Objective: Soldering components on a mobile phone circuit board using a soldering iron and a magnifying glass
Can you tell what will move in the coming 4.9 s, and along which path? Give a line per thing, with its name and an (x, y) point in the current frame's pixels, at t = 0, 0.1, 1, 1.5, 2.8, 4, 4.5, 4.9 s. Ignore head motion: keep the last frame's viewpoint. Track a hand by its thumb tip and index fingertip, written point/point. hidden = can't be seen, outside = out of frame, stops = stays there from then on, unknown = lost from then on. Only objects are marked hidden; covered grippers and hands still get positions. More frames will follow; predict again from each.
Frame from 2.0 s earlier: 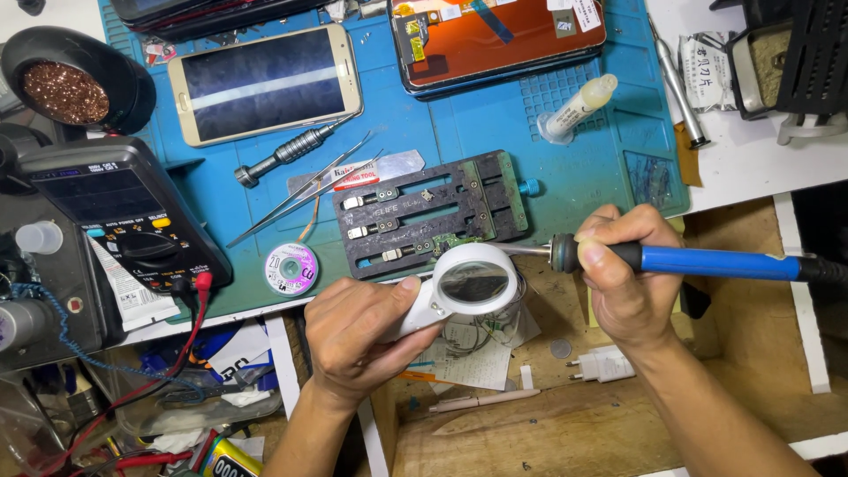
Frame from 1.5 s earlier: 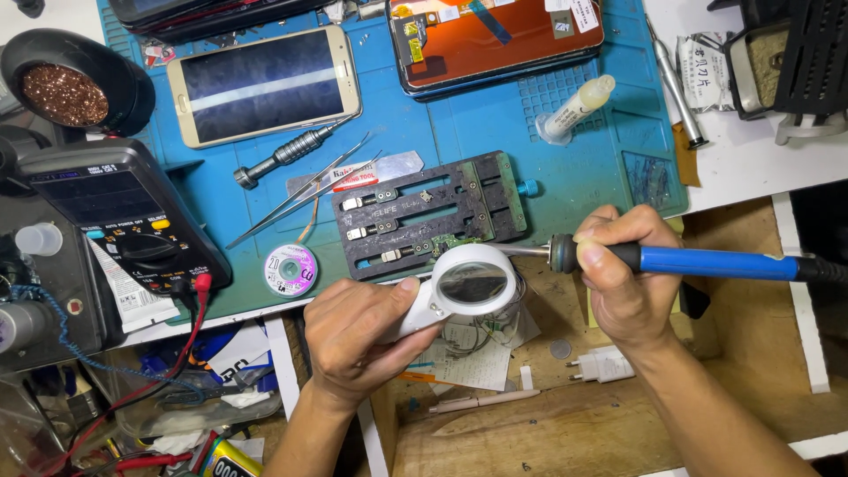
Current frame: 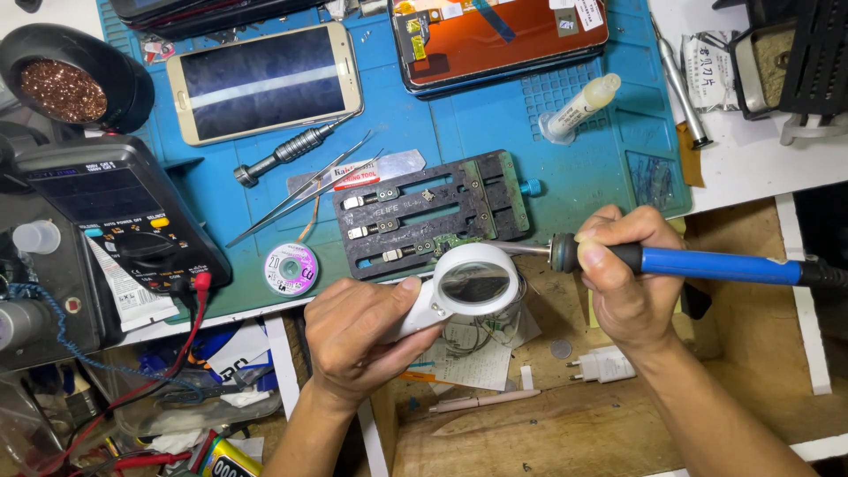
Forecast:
right hand: (589, 248)/(599, 249) (589, 246)/(600, 249) (594, 245)/(602, 249) (615, 241)/(619, 246) (618, 240)/(623, 245) (594, 246)/(603, 250) stops

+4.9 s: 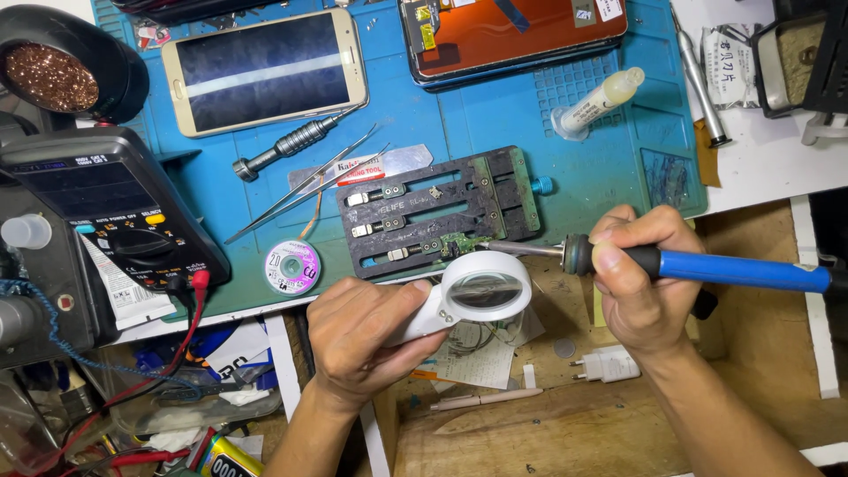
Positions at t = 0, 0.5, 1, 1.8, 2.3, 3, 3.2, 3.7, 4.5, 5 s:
blue-handled soldering iron: (673, 264) (675, 264) (675, 265) (678, 265) (680, 265) (673, 264) (673, 263) (673, 264) (672, 265) (694, 258)
right hand: (606, 249)/(616, 251) (605, 248)/(615, 252) (606, 250)/(614, 251) (607, 250)/(617, 254) (611, 249)/(620, 253) (603, 249)/(613, 253) (603, 249)/(613, 253) (603, 249)/(613, 253) (602, 250)/(613, 253) (627, 244)/(634, 247)

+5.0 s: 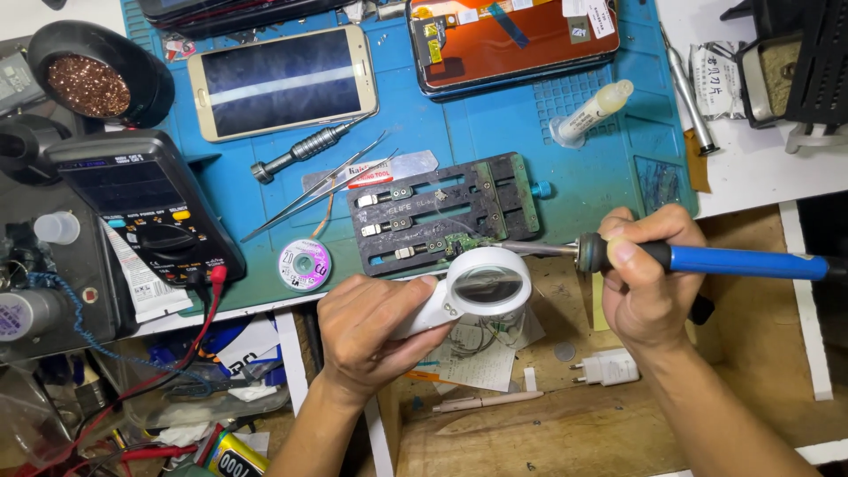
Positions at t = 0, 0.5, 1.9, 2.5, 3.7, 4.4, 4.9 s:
white magnifying glass: (458, 294) (455, 294) (687, 185) (649, 199) stops
blue-handled soldering iron: (684, 258) (711, 249) outside outside (691, 338) (653, 407) (670, 397)
purple and white desoldering wick spool: (305, 264) (305, 264) (305, 264) (305, 264) hidden (396, 291) hidden
left hand: (454, 317)/(427, 285) (453, 319)/(426, 285) (678, 224)/(641, 202) (628, 305)/(605, 296) (317, 250)/(317, 242) (462, 271)/(453, 270) (464, 283)/(468, 285)
right hand: (622, 245)/(628, 249) (649, 228)/(656, 238) outside outside/(842, 257) (627, 291)/(634, 291) (586, 356)/(597, 353) (598, 346)/(610, 339)

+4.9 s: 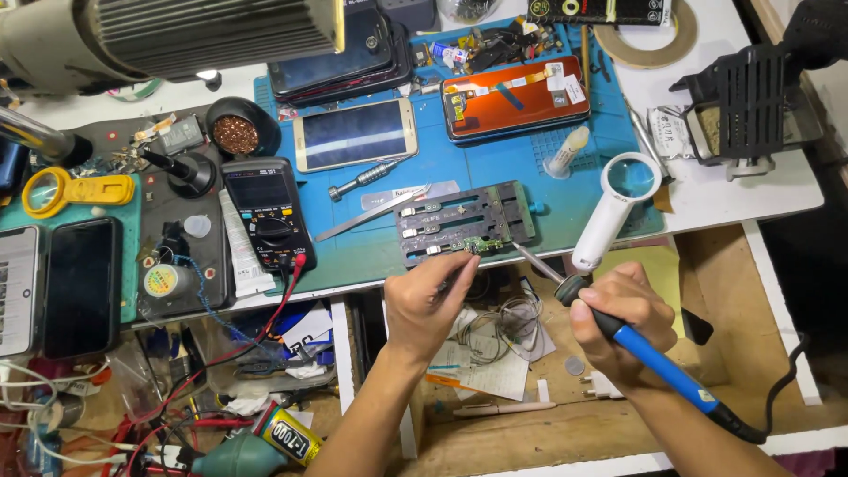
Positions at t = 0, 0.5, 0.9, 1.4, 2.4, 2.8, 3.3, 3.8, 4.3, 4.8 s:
blue-handled soldering iron: (625, 337) (619, 335) (612, 332) (614, 336) (588, 332) stops
left hand: (476, 263)/(479, 264) (473, 253)/(473, 270) (473, 259)/(473, 271) (488, 267)/(483, 276) (484, 262)/(481, 275) (484, 262)/(482, 276) (486, 263)/(481, 277) (470, 266)/(470, 283) stops
right hand: (572, 302)/(582, 298) (567, 302)/(575, 298) (560, 297)/(568, 296) (562, 300)/(569, 299) (536, 301)/(544, 297) stops

